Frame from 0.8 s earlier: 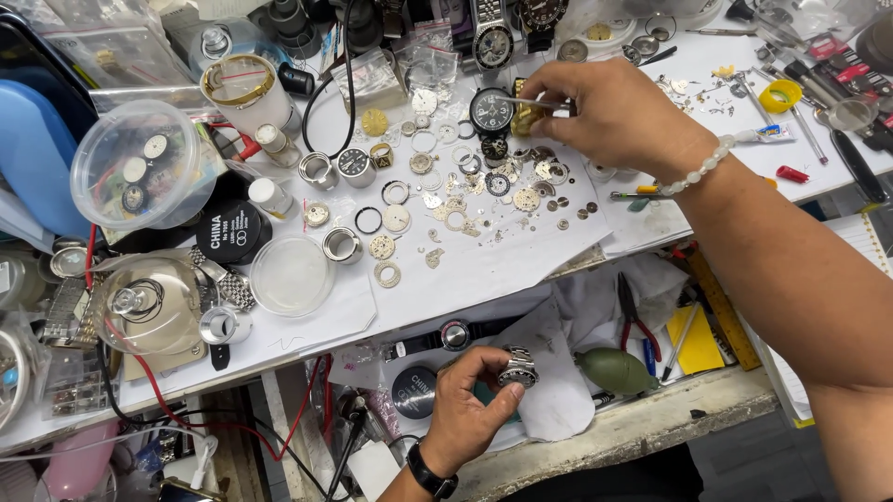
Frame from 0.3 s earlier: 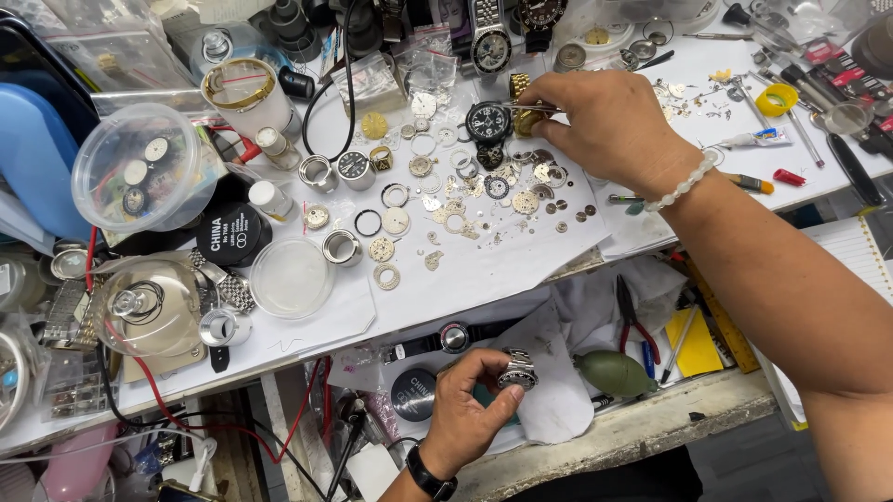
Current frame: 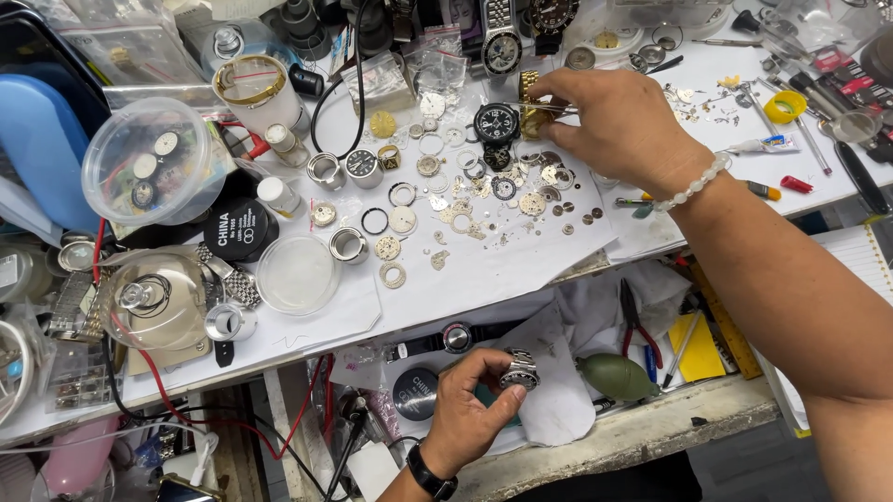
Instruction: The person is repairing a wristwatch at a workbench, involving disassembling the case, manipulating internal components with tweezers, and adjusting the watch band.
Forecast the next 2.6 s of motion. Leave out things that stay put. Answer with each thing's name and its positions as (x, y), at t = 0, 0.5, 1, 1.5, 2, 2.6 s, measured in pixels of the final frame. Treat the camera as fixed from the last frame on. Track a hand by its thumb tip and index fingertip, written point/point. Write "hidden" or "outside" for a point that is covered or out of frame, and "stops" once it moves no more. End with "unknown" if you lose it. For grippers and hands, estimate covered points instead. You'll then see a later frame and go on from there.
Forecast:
silver metal-band wristwatch: (519, 370) (512, 375) (454, 321) (376, 198) (498, 385) (511, 392)
metal tweezers: (544, 107) (539, 99) (524, 79) (467, 102) (472, 115) (475, 120)
left hand: (521, 387)/(515, 371) (525, 386)/(509, 371) (520, 365)/(472, 231) (401, 185)/(381, 150) (542, 394)/(536, 363) (549, 408)/(549, 370)
right hand: (541, 125)/(533, 88) (534, 141)/(530, 90) (524, 114)/(534, 97) (494, 136)/(508, 113) (491, 142)/(482, 101) (499, 145)/(486, 110)

